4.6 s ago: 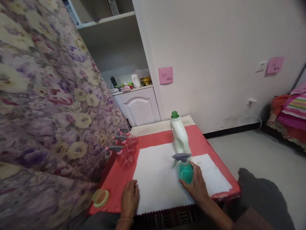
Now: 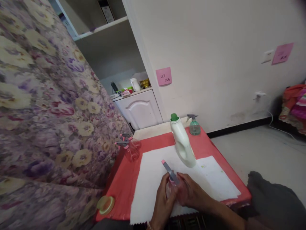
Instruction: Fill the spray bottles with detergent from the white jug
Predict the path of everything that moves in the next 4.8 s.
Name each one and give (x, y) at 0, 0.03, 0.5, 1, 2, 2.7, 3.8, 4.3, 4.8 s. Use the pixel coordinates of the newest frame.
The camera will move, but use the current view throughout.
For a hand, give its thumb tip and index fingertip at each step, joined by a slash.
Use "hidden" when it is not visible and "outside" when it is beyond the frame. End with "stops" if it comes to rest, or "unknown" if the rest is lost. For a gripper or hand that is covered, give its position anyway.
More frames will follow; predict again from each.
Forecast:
grey and pink spray head: (169, 171) (169, 171) (170, 172) (169, 173) (173, 174) (154, 170) (152, 171) stops
left hand: (177, 187)/(173, 174) (175, 186)/(174, 174) (175, 181)/(175, 176) (166, 181)/(164, 178) (179, 184)/(175, 175) (161, 177)/(161, 169) (159, 177)/(159, 169) (158, 178)/(159, 171) (156, 176)/(156, 169)

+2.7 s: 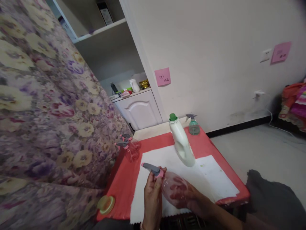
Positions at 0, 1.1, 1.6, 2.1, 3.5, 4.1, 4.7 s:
grey and pink spray head: (153, 169) (151, 170) (151, 171) (150, 170) (149, 169) (131, 175) (119, 166)
left hand: (160, 176)/(160, 169) (157, 176)/(158, 169) (157, 177)/(158, 170) (155, 176)/(155, 168) (153, 175)/(156, 170) (137, 177)/(136, 169) (127, 171)/(126, 165)
right hand: (186, 194)/(175, 180) (186, 189)/(176, 176) (188, 188)/(177, 180) (188, 182)/(176, 181) (186, 195)/(178, 179) (187, 185)/(178, 181) (187, 184)/(179, 180)

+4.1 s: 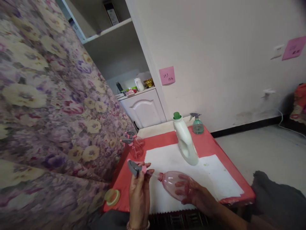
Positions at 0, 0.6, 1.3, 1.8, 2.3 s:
clear pink bottle: (176, 185) (177, 182) (177, 183) (178, 184) (182, 188)
grey and pink spray head: (136, 169) (125, 160) (143, 179) stops
left hand: (142, 171)/(141, 164) (132, 166)/(131, 160) (139, 186)/(143, 180) (164, 190)/(162, 174) (184, 206)/(176, 174)
right hand: (190, 182)/(181, 178) (190, 181)/(182, 177) (189, 181)/(181, 178) (190, 177)/(179, 183) (190, 174)/(176, 188)

